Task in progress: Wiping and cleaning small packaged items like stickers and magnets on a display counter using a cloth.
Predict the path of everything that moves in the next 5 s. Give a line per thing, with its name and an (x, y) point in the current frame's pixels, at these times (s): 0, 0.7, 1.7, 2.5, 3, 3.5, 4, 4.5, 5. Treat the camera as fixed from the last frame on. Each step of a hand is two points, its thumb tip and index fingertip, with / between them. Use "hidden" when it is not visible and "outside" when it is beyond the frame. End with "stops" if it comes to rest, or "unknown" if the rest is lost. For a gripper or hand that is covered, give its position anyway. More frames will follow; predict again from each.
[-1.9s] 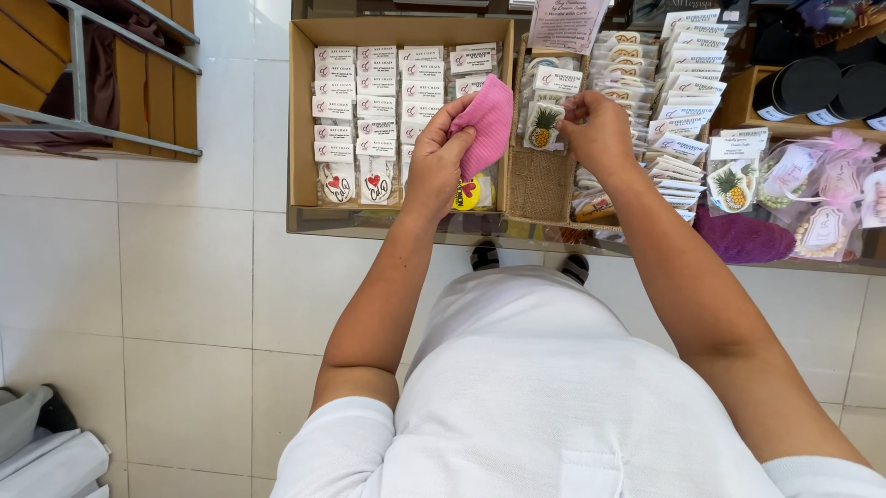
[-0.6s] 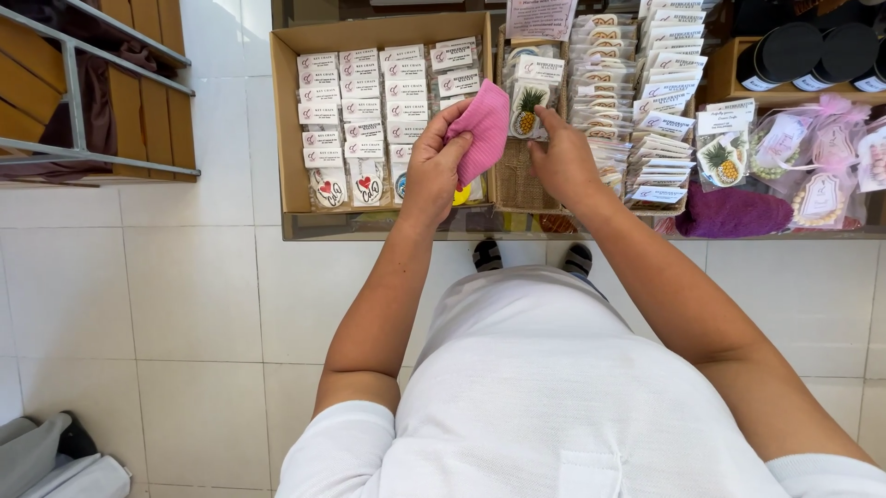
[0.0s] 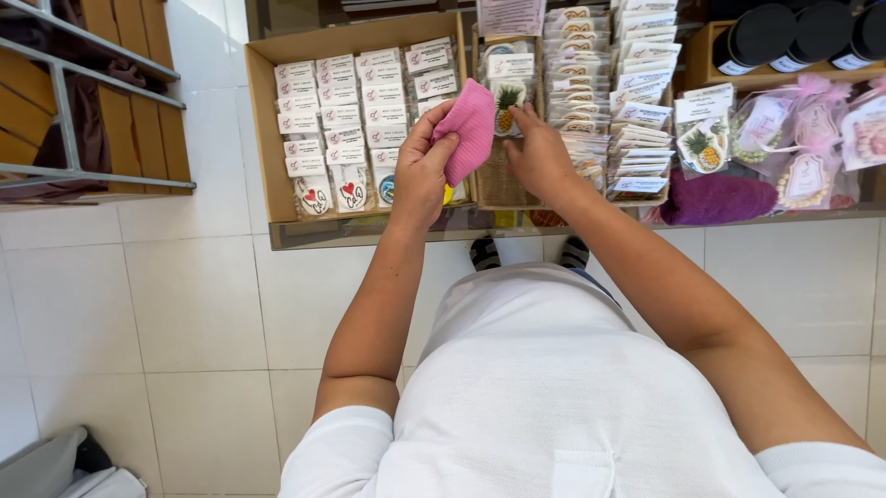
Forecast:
pink cloth: (469, 127) (593, 146) (664, 171) (726, 194) (750, 154) (719, 183) (608, 178) (596, 169) (582, 140)
packaged pineapple magnet: (508, 105) (482, 104) stops
packaged pineapple magnet: (703, 141) (672, 148) (664, 154) (700, 171) (690, 190) (690, 159) (684, 145) (631, 129) (602, 117)
left hand: (454, 133)/(458, 103) (600, 154)/(583, 113) (666, 179)/(649, 139) (701, 213)/(723, 190) (715, 181)/(757, 148) (697, 212)/(719, 187) (603, 183)/(600, 148) (613, 158)/(606, 136) (584, 163)/(585, 135)
right hand: (508, 145)/(514, 104) (689, 135)/(694, 120) (679, 153)/(680, 153) (718, 157)/(708, 159) (701, 168)/(693, 169) (710, 150)/(701, 150) (726, 119)/(716, 102) (662, 104)/(654, 83) (608, 118)/(634, 59)

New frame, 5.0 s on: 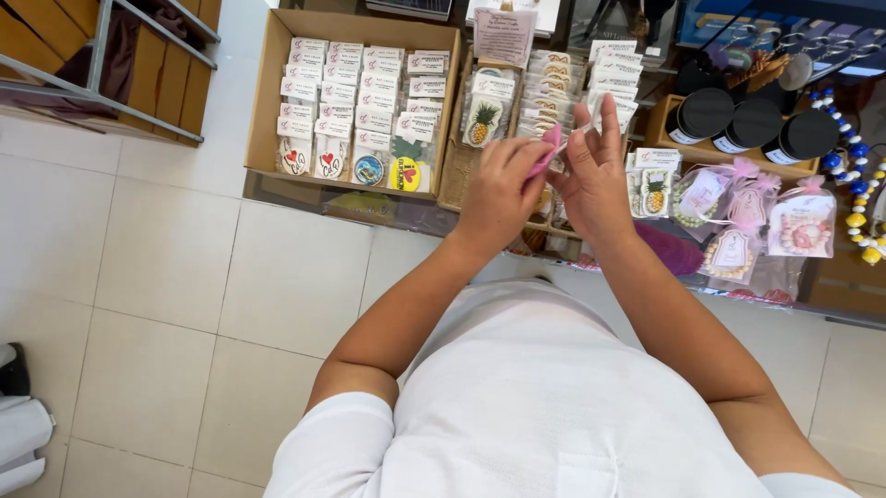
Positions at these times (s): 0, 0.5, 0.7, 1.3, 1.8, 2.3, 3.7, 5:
pink cloth: (545, 151) (517, 110) (540, 126) (490, 159) (451, 160) (424, 110) (432, 131) (437, 137)
packaged pineapple magnet: (573, 141) (541, 144) (542, 137) (514, 129) (489, 141) (490, 131) (487, 123) (490, 122)
left hand: (544, 172)/(548, 147) (503, 144)/(513, 100) (527, 155)/(544, 122) (503, 162)/(497, 138) (465, 146)/(465, 132) (423, 102)/(429, 90) (433, 123)/(438, 108) (439, 129)/(444, 114)
right hand: (574, 140)/(610, 97) (592, 122)/(534, 106) (585, 121)/(526, 109) (533, 130)/(528, 108) (508, 135)/(512, 123) (506, 127)/(511, 120) (506, 133)/(504, 117) (504, 112)/(508, 78)

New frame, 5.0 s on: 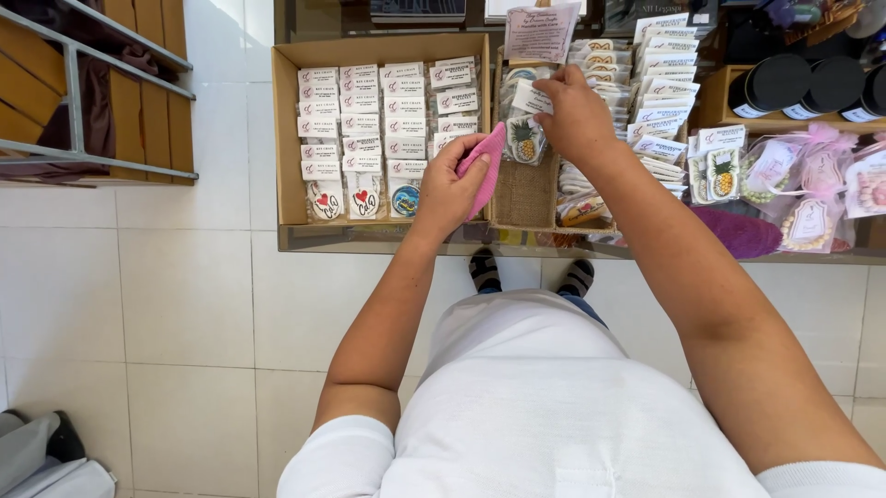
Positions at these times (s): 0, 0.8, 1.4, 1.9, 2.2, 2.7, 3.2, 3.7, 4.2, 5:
pink cloth: (485, 166) (484, 166) (481, 163) (484, 162) (480, 163) (481, 166) (485, 165) (497, 161) (516, 160) (667, 146)
left hand: (487, 158)/(488, 140) (486, 159)/(487, 141) (481, 155)/(482, 138) (484, 155)/(485, 138) (482, 156)/(483, 139) (482, 158)/(483, 142) (485, 159)/(487, 141) (481, 149)/(488, 135) (495, 147)/(500, 127) (678, 171)/(680, 128)
right hand: (540, 120)/(540, 83) (534, 120)/(526, 84) (525, 173)/(525, 140) (520, 175)/(523, 140) (519, 175)/(526, 138) (520, 175)/(529, 139) (520, 173)/(528, 138) (513, 155)/(499, 145) (521, 163)/(504, 148) (670, 158)/(654, 142)

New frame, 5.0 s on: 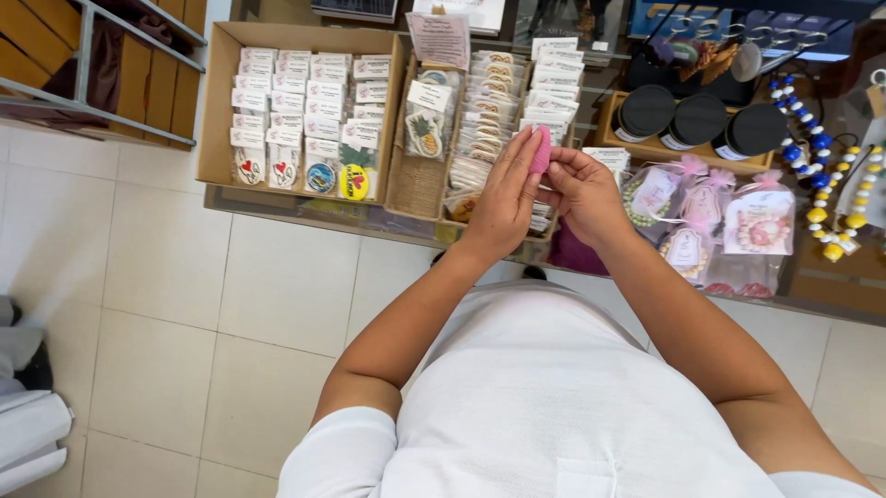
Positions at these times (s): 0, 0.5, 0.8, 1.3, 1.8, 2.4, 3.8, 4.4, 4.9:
pink cloth: (540, 151) (579, 178) (564, 195) (542, 187) (533, 197) (561, 175) (527, 135) (447, 143) (489, 157)
packaged pineapple magnet: (601, 187) (601, 187) (601, 187) (595, 191) (598, 186) (593, 187) (512, 154) (476, 130) (503, 129)
left hand: (536, 173)/(539, 133) (579, 191)/(577, 146) (580, 198)/(570, 178) (544, 192)/(545, 178) (540, 195)/(546, 171) (558, 195)/(557, 154) (500, 162)/(519, 130) (428, 162)/(443, 136) (469, 180)/(483, 151)
right hand: (551, 165)/(543, 149) (591, 178)/(583, 167) (605, 173)/(608, 171) (597, 179)/(605, 180) (606, 174)/(611, 174) (600, 175)/(592, 157) (563, 121)/(522, 124) (509, 118)/(503, 109) (543, 105)/(507, 108)

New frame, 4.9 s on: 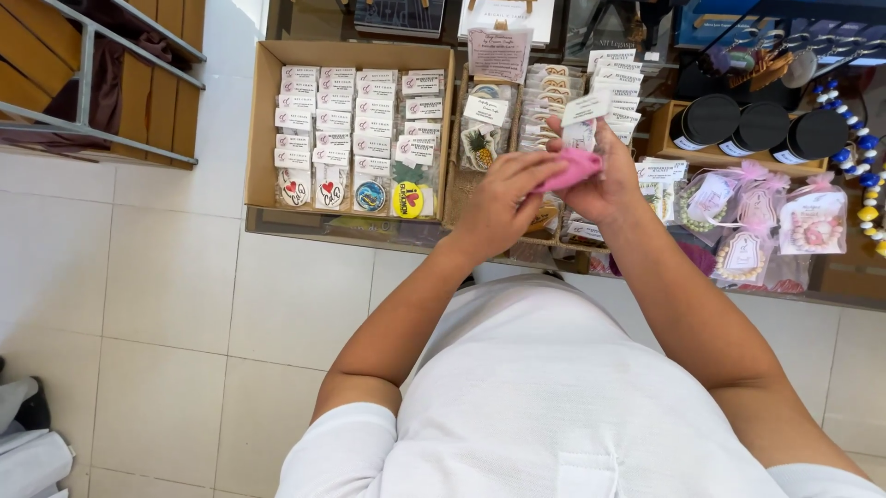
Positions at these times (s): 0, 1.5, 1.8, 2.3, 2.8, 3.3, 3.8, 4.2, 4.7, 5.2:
pink cloth: (569, 170) (460, 150) (433, 141) (424, 147) (437, 171) (433, 166) (432, 167) (425, 168) (426, 169) (448, 167)
packaged pineapple magnet: (480, 142) (480, 142) (480, 142) (480, 142) (480, 142) (480, 142) (475, 126) stops
packaged pineapple magnet: (580, 142) (532, 150) (485, 157) (469, 163) (467, 169) stops
left hand: (545, 194)/(565, 164) (451, 165)/(463, 136) (424, 156)/(431, 123) (414, 160)/(423, 128) (424, 182)/(437, 155) (422, 178)/(434, 150) (421, 180)/(432, 151) (415, 180)/(426, 154) (414, 182)/(425, 154) (436, 181)/(449, 151)
right hand: (605, 116)/(564, 119) (552, 128)/(549, 120) (502, 143)/(509, 135) (493, 155)/(501, 136) (494, 136)/(502, 102) (495, 144)/(489, 111) (493, 143)/(492, 125) (491, 142)/(496, 134) (490, 141)/(492, 139) (488, 191)/(471, 182)

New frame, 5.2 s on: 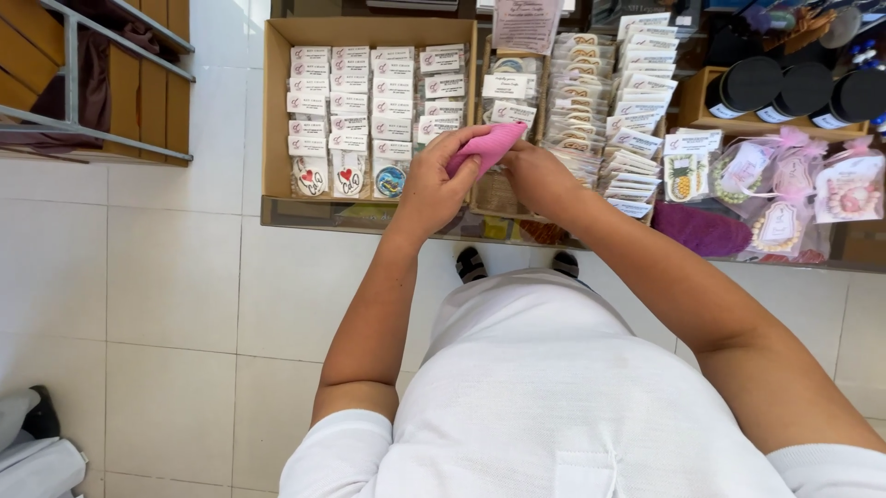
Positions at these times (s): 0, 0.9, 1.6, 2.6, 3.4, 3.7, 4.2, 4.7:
pink cloth: (487, 145) (621, 187) (623, 200) (639, 182) (688, 144) (658, 128) (597, 139) (519, 143)
packaged pineapple magnet: (682, 176) (645, 171) (642, 162) (659, 165) (659, 168) (630, 156) (604, 119) (566, 125)
left hand: (475, 161)/(488, 128) (626, 187)/(619, 172) (627, 201)/(619, 182) (644, 187)/(634, 167) (660, 176)/(698, 140) (634, 165)/(667, 127) (578, 168)/(611, 135) (507, 162)/(521, 130)
right hand: (515, 171)/(496, 163) (662, 161)/(675, 150) (653, 145)/(667, 140) (668, 143)/(661, 137) (672, 142)/(654, 130) (640, 133)/(620, 122) (627, 105)/(612, 96) (589, 110)/(580, 97)

